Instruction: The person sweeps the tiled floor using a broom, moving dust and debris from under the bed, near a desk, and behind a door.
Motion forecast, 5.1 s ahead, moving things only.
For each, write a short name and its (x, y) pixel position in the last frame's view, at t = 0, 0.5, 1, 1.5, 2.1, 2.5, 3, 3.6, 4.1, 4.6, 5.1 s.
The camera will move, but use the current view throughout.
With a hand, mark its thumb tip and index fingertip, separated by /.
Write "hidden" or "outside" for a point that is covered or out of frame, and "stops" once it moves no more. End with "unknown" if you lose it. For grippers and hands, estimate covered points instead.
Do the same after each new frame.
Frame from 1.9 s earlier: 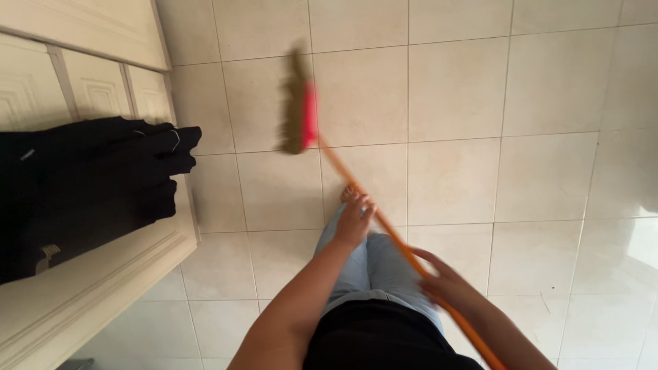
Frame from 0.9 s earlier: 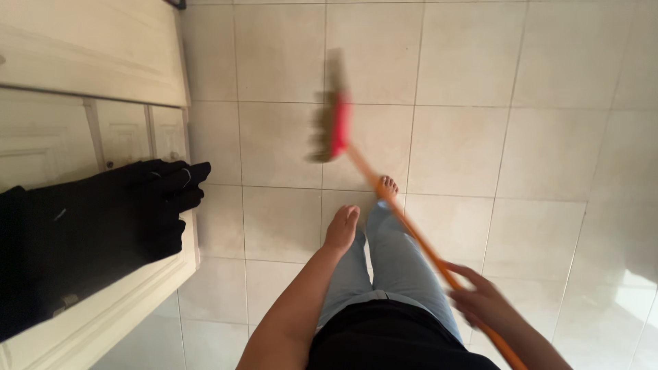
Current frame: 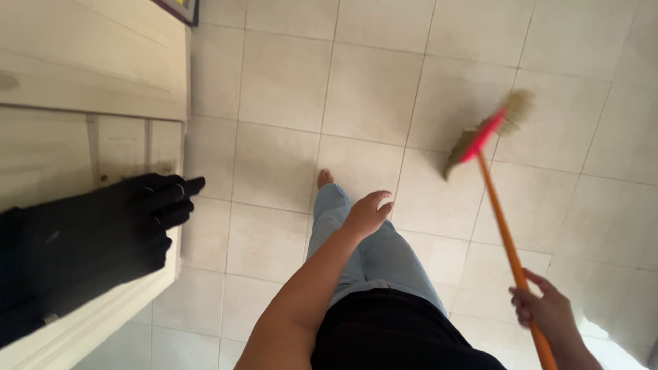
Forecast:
straw broom with orange handle and pink collar: (487, 180) (269, 134) (437, 86) (255, 73) outside outside outside outside outside outside (536, 34)
left hand: (390, 205)/(388, 196) (328, 155)/(331, 158) (347, 108)/(348, 110) (316, 84)/(319, 91) (393, 11)/(394, 11) outside outside outside outside (407, 1)/(409, 7) (520, 111)/(504, 120)
right hand: (509, 290)/(515, 272) (318, 177)/(320, 178) (439, 180)/(453, 170) (302, 121)/(304, 118) (488, 92)/(499, 89) (358, 45)/(356, 45) (471, 5)/(482, 9) outside (482, 38)/(485, 49) outside (524, 98)/(519, 102)

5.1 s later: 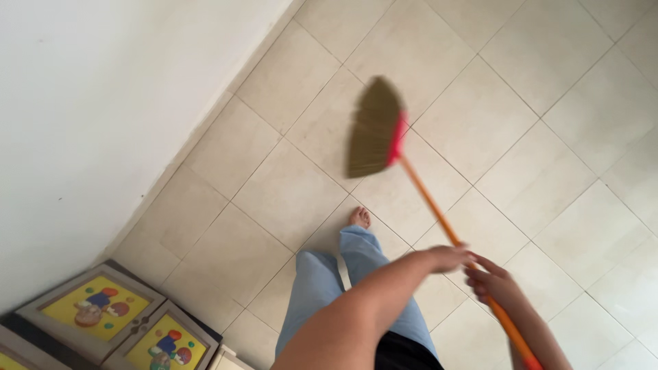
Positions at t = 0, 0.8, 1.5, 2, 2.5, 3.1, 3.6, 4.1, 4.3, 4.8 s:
straw broom with orange handle and pink collar: (414, 179) (303, 158) (428, 88) (355, 88) outside (621, 43) outside outside outside outside
left hand: (474, 258)/(466, 247) (349, 195)/(353, 193) (416, 184)/(409, 183) (389, 120)/(394, 126) (473, 69)/(452, 66) (493, 94)/(482, 98) (488, 25)/(473, 29) (494, 10)/(476, 20) (481, 14)/(456, 27) outside
right hand: (470, 270)/(466, 255) (349, 199)/(341, 194) (474, 226)/(475, 211) (399, 123)/(390, 124) (480, 83)/(471, 77) (622, 134)/(622, 135) (528, 10)/(518, 7) (645, 37)/(637, 43) (593, 39)/(569, 43) outside

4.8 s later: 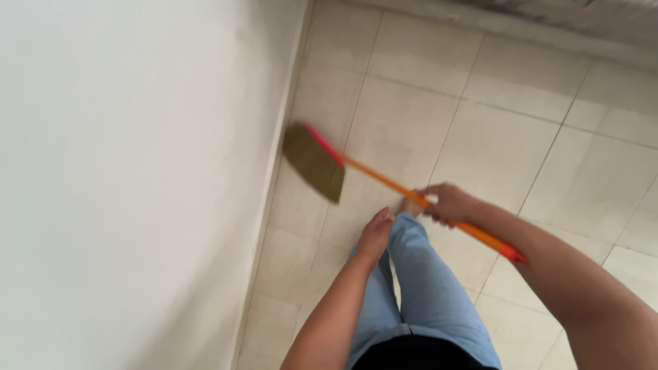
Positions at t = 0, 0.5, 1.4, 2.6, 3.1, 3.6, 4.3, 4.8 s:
straw broom with orange handle and pink collar: (365, 170) (415, 36) (398, 140) (544, 92) (619, 125) outside outside outside
left hand: (391, 219)/(388, 209) (421, 144)/(414, 143) (428, 184)/(419, 178) (459, 138)/(447, 134) (537, 135)/(523, 134) (599, 158)/(602, 148) outside outside
right hand: (427, 212)/(418, 197) (448, 111)/(444, 102) (419, 235)/(418, 216) (544, 178)/(543, 166) (584, 260)/(580, 248) (622, 205)/(621, 196) (565, 147)/(563, 138) outside

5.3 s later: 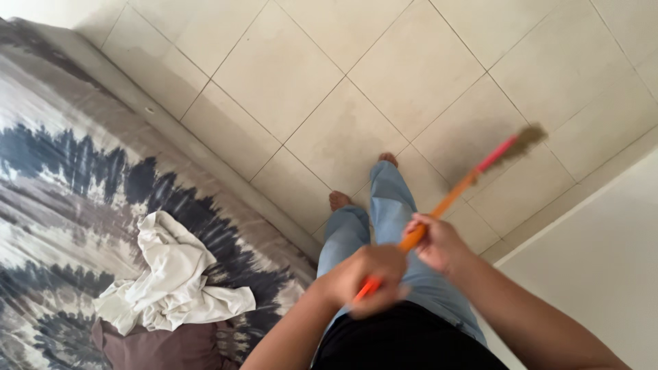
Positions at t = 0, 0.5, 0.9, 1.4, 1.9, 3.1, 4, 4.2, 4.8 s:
straw broom with orange handle and pink collar: (460, 189) (375, 82) (556, 109) (458, 29) outside outside outside outside outside
left hand: (406, 296)/(380, 293) (424, 212)/(397, 213) (528, 230)/(486, 221) (425, 69)/(405, 80) (384, 22)/outside outside outside outside outside
right hand: (415, 214)/(417, 220) (343, 141)/(348, 144) (479, 160)/(480, 166) (403, 86)/(408, 89) outside outside outside outside outside

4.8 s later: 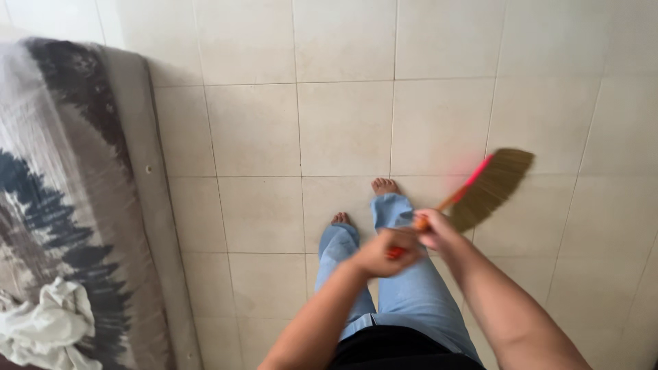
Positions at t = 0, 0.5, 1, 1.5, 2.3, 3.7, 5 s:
straw broom with orange handle and pink collar: (446, 205) (285, 79) (355, 272) (264, 129) (224, 176) (218, 256) (202, 172)
left hand: (418, 260)/(406, 262) (402, 252)/(385, 222) (380, 252)/(371, 248) (367, 256)/(362, 251) (311, 276)/(310, 273) (241, 266)/(242, 262) (216, 196)/(218, 193)
right hand: (411, 207)/(416, 212) (351, 157)/(342, 133) (434, 256)/(413, 244) (359, 141)/(344, 122) (298, 187)/(289, 169) (301, 246)/(294, 231) (249, 167)/(246, 161)

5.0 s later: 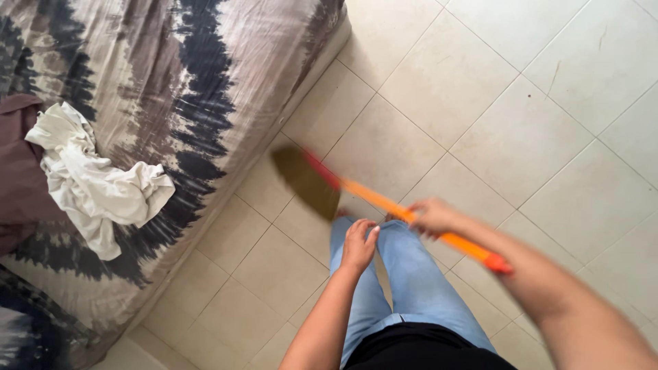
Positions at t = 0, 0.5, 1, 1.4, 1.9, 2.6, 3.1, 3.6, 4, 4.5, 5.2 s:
straw broom with orange handle and pink collar: (363, 192) (378, 146) (425, 132) (442, 331) (441, 143) (483, 285) (601, 299) (563, 319) (612, 219) outside outside
left hand: (377, 231)/(374, 226) (361, 209)/(358, 204) (367, 211)/(366, 204) (381, 200)/(384, 194) (378, 187)/(376, 182) (432, 239)/(430, 230) (487, 262)/(485, 251) (508, 263)/(505, 252) (540, 265)/(539, 257) (572, 261)/(570, 252) (632, 268)/(628, 257)
right hand: (413, 226)/(406, 213) (439, 237)/(439, 219) (417, 269)/(428, 252) (411, 351)/(409, 349) (401, 232)/(412, 216) (441, 292)/(444, 289) outside (509, 319)/(509, 322) (558, 338)/(558, 314) outside outside/(636, 360)

